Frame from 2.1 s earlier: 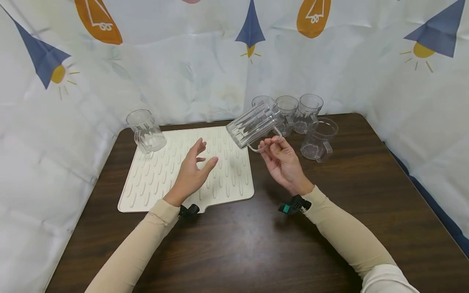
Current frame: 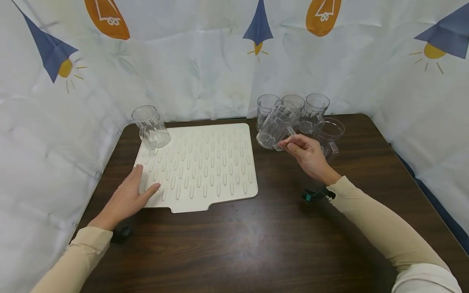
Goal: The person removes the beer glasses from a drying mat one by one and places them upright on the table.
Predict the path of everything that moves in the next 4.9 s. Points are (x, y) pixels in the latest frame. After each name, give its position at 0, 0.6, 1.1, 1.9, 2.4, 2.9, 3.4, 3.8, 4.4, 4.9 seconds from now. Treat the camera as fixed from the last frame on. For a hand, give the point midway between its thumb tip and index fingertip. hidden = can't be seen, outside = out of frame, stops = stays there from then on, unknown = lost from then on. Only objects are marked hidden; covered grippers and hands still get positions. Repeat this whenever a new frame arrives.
clear beer mug with handle: (278, 127) (288, 134) (294, 138) (298, 139) stops
left hand: (140, 175) (135, 183) stops
right hand: (281, 144) (287, 152) (292, 155) (294, 157) (295, 157) (295, 157) (304, 153) (310, 147) (296, 131) (262, 126)

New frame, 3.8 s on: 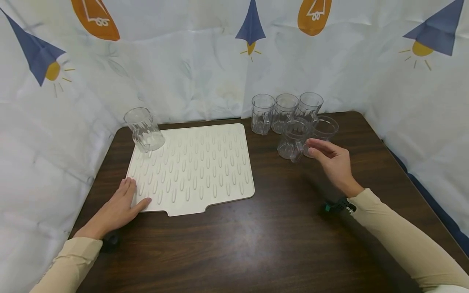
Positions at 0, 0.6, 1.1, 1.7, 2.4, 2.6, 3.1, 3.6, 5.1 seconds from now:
right hand: (305, 145) (291, 130) (257, 125) (226, 120) (194, 125) (186, 127) (170, 132) (158, 134) (134, 143)

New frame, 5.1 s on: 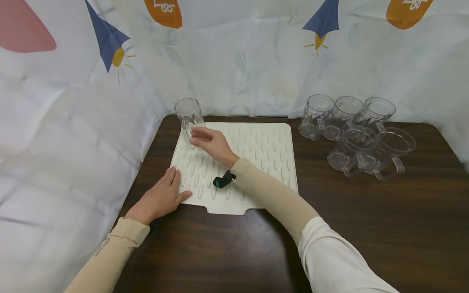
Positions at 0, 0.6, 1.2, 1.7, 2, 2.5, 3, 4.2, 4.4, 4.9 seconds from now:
clear beer mug with handle: (191, 119) (191, 119) (191, 119) (192, 120) (191, 119) (198, 116) (202, 117) (219, 119) (222, 120) (231, 122)
right hand: (182, 134) (177, 135) (174, 134) (173, 135) (174, 135) (180, 132) (185, 132) (207, 136) (211, 138) (222, 142)

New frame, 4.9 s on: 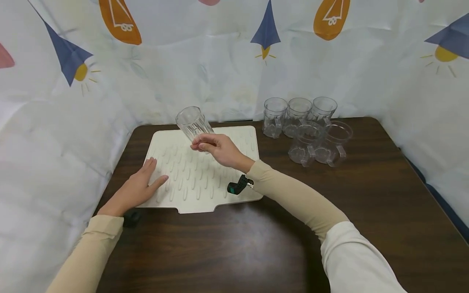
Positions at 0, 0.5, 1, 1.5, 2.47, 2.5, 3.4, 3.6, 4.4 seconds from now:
clear beer mug with handle: (196, 127) (203, 132) (208, 140) (213, 147) (222, 143) (222, 143) (229, 145) stops
left hand: (151, 169) (162, 154) (172, 145) (183, 145) (199, 147) (199, 147) (207, 151) stops
right hand: (187, 145) (196, 150) (202, 161) (210, 169) (224, 167) (224, 167) (229, 170) (231, 172) (229, 165)

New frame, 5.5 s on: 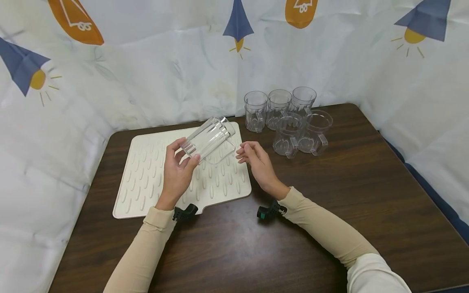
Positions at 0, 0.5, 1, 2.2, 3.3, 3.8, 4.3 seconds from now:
clear beer mug with handle: (207, 138) (210, 136) (213, 137) (220, 140) (220, 137) (220, 134) (223, 133)
left hand: (184, 147) (185, 145) (188, 145) (194, 147) (190, 148) (180, 155) (162, 161)
right hand: (235, 146) (234, 148) (236, 149) (235, 146) (238, 142) (237, 137) (234, 136)

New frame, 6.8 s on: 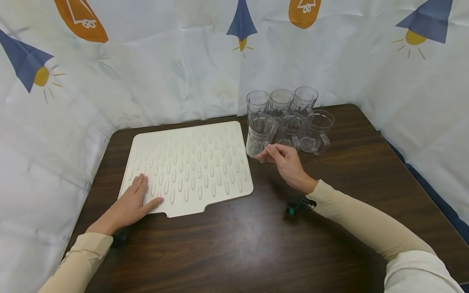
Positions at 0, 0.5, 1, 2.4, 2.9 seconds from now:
right hand: (258, 151) (259, 152) (261, 150) (267, 143) (274, 142)

